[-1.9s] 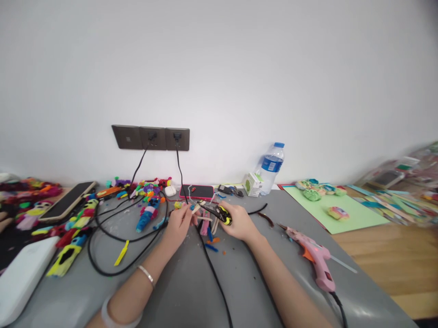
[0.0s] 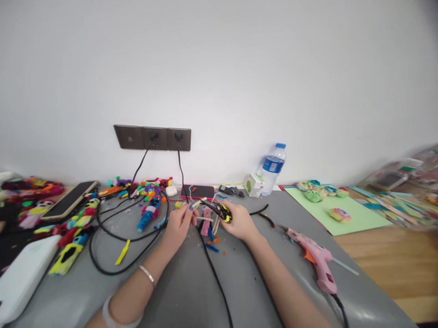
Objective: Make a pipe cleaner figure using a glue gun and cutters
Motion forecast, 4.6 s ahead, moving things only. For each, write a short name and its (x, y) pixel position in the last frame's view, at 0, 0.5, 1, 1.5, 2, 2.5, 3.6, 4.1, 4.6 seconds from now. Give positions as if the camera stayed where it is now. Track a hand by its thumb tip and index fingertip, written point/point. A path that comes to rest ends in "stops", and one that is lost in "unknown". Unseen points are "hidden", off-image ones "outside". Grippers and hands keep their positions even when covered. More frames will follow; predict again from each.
black and yellow cutters: (220, 210) (221, 211) (219, 211) (220, 210) (221, 210) (220, 212) (218, 211) (230, 200) (231, 198)
beige pipe cleaner piece: (198, 203) (199, 203) (196, 207) (198, 203) (199, 203) (198, 205) (197, 206) (186, 195) (195, 201)
left hand: (192, 206)/(197, 217) (192, 205)/(197, 217) (192, 206)/(197, 218) (193, 206)/(198, 218) (190, 205)/(198, 215) (193, 208)/(197, 213) (195, 206)/(196, 215) (185, 199)/(187, 206) (193, 205)/(195, 200)
right hand: (221, 217)/(220, 213) (222, 217)/(219, 212) (221, 218)/(218, 212) (222, 216)/(220, 212) (221, 216)/(220, 212) (221, 218)/(217, 210) (222, 218)/(217, 207) (227, 208)/(227, 196) (228, 205)/(234, 191)

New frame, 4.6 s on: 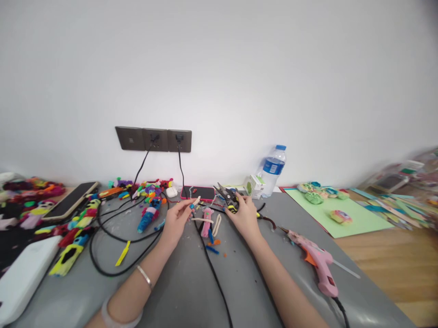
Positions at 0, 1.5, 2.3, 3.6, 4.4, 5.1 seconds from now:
black and yellow cutters: (231, 200) (241, 210) stops
beige pipe cleaner piece: (196, 202) (208, 214) stops
left hand: (194, 206)/(195, 202) (203, 214)/(204, 214) (208, 220)/(208, 222) (211, 221)/(206, 226) (212, 222)/(207, 227) (210, 220)/(206, 224)
right hand: (228, 206)/(234, 192) (214, 214)/(212, 211) (214, 214)/(209, 213) (213, 216)/(210, 216) stops

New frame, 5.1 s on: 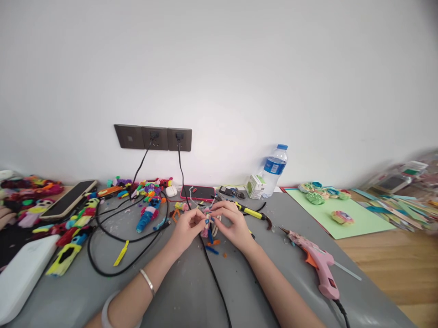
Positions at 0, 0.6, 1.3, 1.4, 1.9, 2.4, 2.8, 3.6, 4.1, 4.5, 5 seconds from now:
right hand: (214, 216)/(210, 218) (213, 218)/(203, 217) (215, 217)/(211, 218) (214, 219)/(211, 219) (214, 218)/(212, 219) (214, 216)/(211, 213) (214, 217)/(214, 218) (220, 208)/(220, 213) (225, 203)/(229, 213) (223, 204)/(223, 212) (219, 209)/(219, 210)

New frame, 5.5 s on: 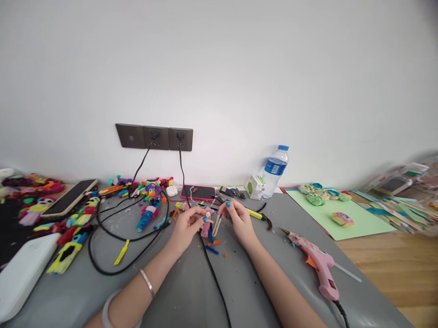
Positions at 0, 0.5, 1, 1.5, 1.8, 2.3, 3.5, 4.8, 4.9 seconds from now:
beige pipe cleaner piece: (208, 215) (210, 217) (212, 219) (213, 219) (214, 220) (215, 221) (209, 215) (213, 221) (213, 221)
left hand: (206, 218)/(207, 217) (207, 220)/(210, 220) (208, 222)/(210, 221) (210, 222)/(211, 222) (212, 222)/(212, 222) (213, 223)/(212, 224) (209, 218)/(208, 217) (218, 225)/(210, 227) (218, 226)/(210, 227)
right hand: (225, 203)/(226, 214) (215, 216)/(211, 216) (215, 215)/(215, 220) (217, 214)/(216, 221) (218, 214)/(216, 221) (220, 216)/(215, 219) (233, 200)/(231, 216) (215, 222)/(215, 224) (216, 222)/(215, 225)

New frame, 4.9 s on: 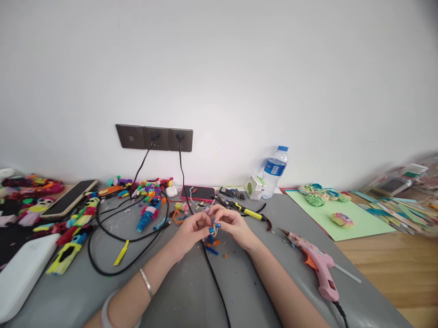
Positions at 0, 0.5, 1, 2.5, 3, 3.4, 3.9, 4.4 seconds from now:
left hand: (217, 227)/(210, 227) (213, 221)/(210, 222) (208, 217)/(209, 218) (211, 219)/(203, 220) (213, 226)/(212, 222) (211, 222)/(209, 220) (208, 221)/(212, 222) (205, 221)/(213, 222)
right hand: (215, 223)/(215, 225) (214, 218)/(216, 220) (213, 218)/(212, 222) (211, 221)/(208, 215) (215, 216)/(215, 220) (214, 216)/(215, 219) (214, 217)/(219, 223) (213, 218)/(218, 225)

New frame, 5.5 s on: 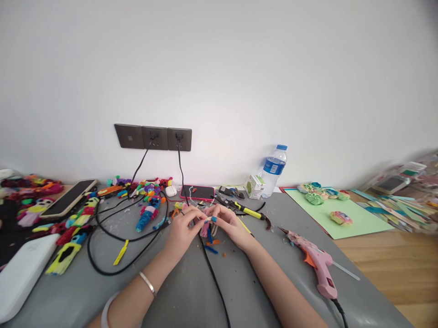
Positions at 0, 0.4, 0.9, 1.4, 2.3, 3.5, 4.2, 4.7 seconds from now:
beige pipe cleaner piece: (209, 219) (209, 219) (209, 215) (204, 209) (217, 202) (207, 214) stops
beige pipe cleaner strip: hidden hidden hidden (201, 221) (215, 241) (225, 238) stops
left hand: (205, 218)/(206, 221) (204, 218)/(207, 222) (200, 215)/(203, 218) (196, 211)/(198, 212) (205, 232)/(215, 232) (203, 218)/(204, 212) (202, 214)/(202, 214) (202, 212)/(202, 214)
right hand: (213, 217)/(215, 222) (213, 217)/(214, 222) (214, 212)/(213, 220) (213, 216)/(207, 217) (222, 204)/(224, 204) (211, 215)/(215, 218) (210, 216)/(212, 218) (214, 214)/(214, 217)

